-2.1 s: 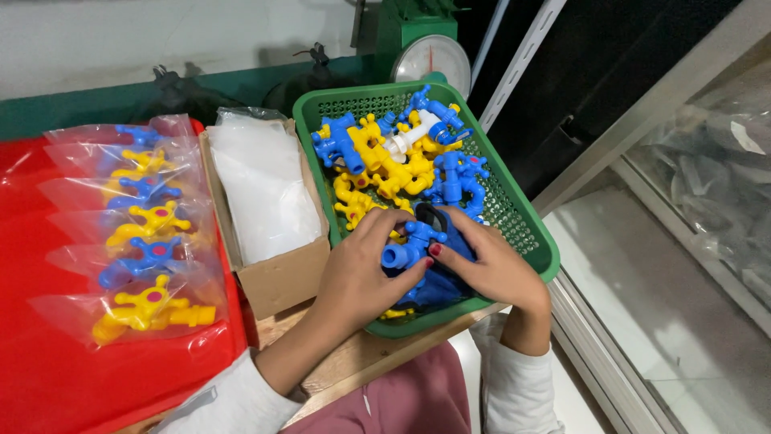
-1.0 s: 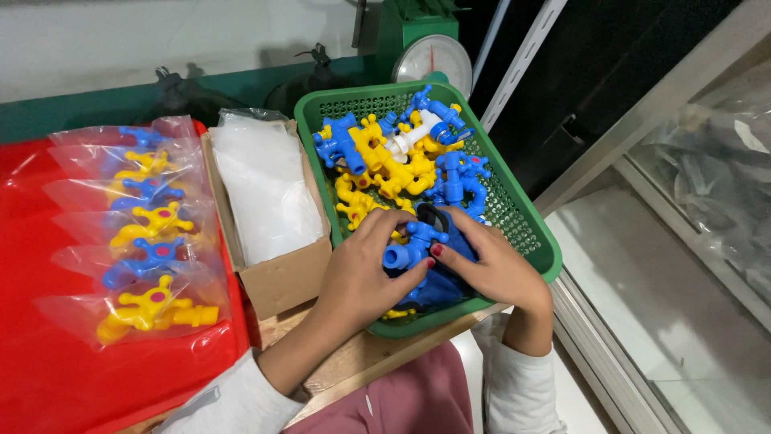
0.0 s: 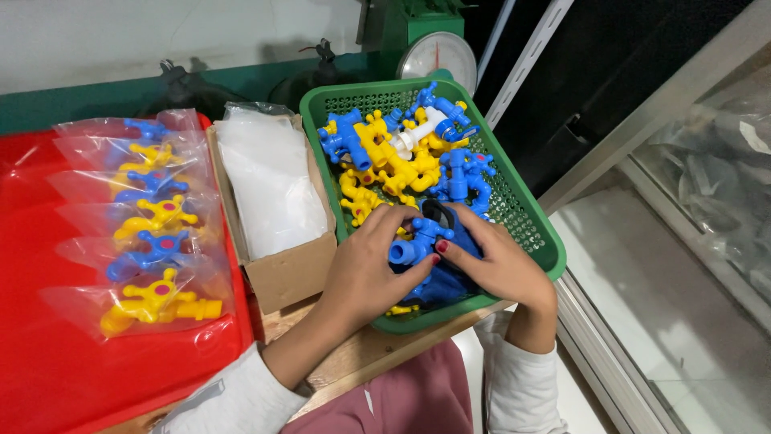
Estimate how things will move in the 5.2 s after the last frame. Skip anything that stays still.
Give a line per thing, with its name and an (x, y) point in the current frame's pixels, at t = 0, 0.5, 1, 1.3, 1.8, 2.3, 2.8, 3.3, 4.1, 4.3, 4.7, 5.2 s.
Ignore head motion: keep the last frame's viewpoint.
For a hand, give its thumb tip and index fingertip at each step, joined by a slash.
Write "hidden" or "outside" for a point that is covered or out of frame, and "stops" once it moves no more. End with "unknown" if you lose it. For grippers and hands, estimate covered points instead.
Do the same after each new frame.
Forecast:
blue plastic faucet: (418, 242) (420, 243) (419, 244) (420, 241) (420, 243) (419, 243) (419, 244) (420, 244) (409, 240) (399, 233) (397, 232) (422, 249)
blue cloth with black and grey trim: (452, 253) (454, 253) (453, 254) (453, 252) (452, 253) (453, 254) (453, 254) (453, 254) (447, 255) (445, 254) (494, 227) (498, 240)
left hand: (431, 257)/(421, 217) (433, 256)/(422, 216) (432, 255)/(421, 216) (433, 254)/(422, 215) (434, 256)/(422, 218) (433, 258)/(422, 218) (433, 257)/(424, 218) (434, 257)/(423, 220) (428, 248)/(410, 212) (419, 245)/(384, 219) (396, 246)/(369, 216) (409, 262)/(381, 271)
right hand: (438, 242)/(427, 212) (439, 239)/(428, 209) (437, 242)/(427, 210) (438, 239)/(427, 208) (438, 240)/(427, 210) (440, 241)/(428, 208) (441, 242)/(428, 211) (442, 244)/(430, 212) (453, 231)/(432, 206) (459, 227)/(436, 211) (537, 203)/(541, 170) (519, 233)/(529, 188)

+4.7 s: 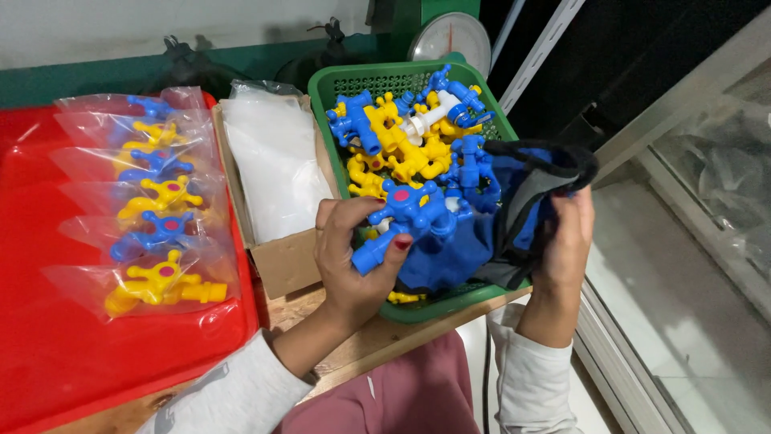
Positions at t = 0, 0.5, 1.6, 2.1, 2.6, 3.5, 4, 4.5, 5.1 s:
blue plastic faucet: (410, 222) (434, 240) (450, 250) (445, 251) (445, 248) (440, 248) (443, 241) (439, 239) (434, 232)
blue cloth with black and grey trim: (506, 219) (510, 233) (505, 243) (500, 247) (498, 241) (491, 241) (490, 237) (485, 238) (482, 240)
left hand: (409, 236)/(381, 204) (421, 253)/(391, 261) (465, 275)/(443, 243) (459, 275)/(431, 254) (456, 268)/(437, 242) (451, 262)/(444, 231) (446, 256)/(450, 225) (442, 249)/(448, 217) (440, 248)/(441, 216)
right hand: (552, 195)/(557, 161) (532, 225)/(544, 180) (522, 217)/(520, 224) (511, 230)/(516, 222) (515, 209)/(499, 202) (505, 218)/(506, 210) (507, 199)/(493, 182) (492, 202)/(480, 188) (483, 213)/(479, 195)

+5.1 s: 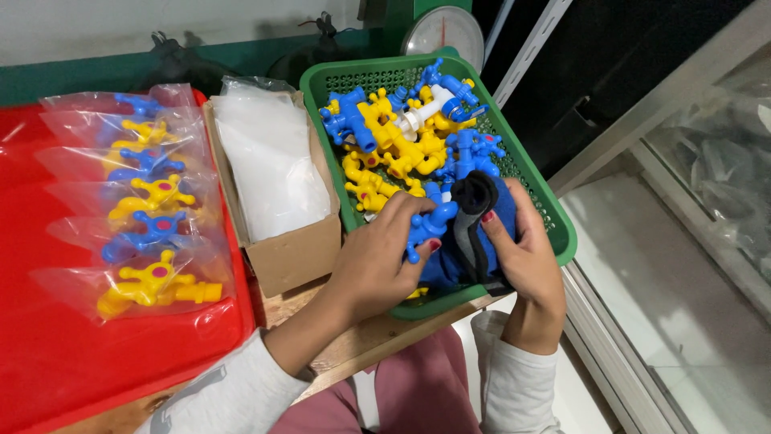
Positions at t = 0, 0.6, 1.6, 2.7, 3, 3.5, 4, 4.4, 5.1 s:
right hand: (477, 207)/(473, 189) (479, 211)/(475, 192) (499, 217)/(502, 179) (503, 223)/(494, 187) (499, 219)/(495, 180) (496, 220)/(490, 177) (483, 220)/(488, 176) (502, 206)/(491, 192) (480, 236)/(509, 223)

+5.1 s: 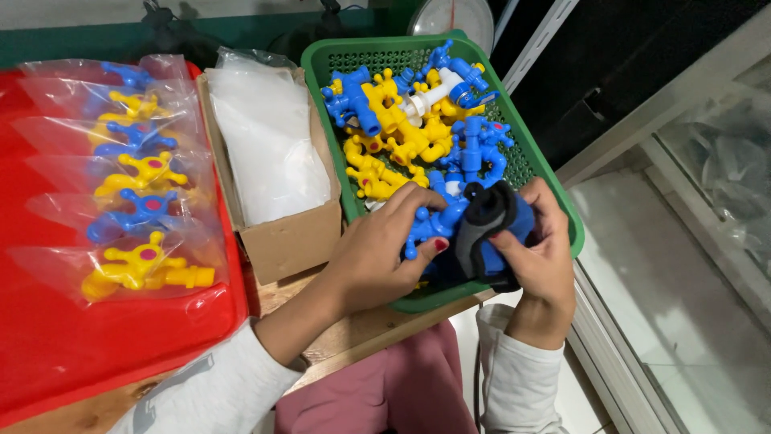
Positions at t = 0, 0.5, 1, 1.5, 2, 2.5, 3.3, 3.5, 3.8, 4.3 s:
blue cloth with black and grey trim: (489, 235) (504, 224) (505, 226) (482, 228) stops
right hand: (488, 228)/(518, 214) (533, 192)/(521, 174) (531, 192)/(515, 191) (493, 202)/(490, 186) (505, 192)/(490, 172) (502, 200)/(496, 191) (502, 195)/(489, 171) (501, 194)/(491, 169) stops

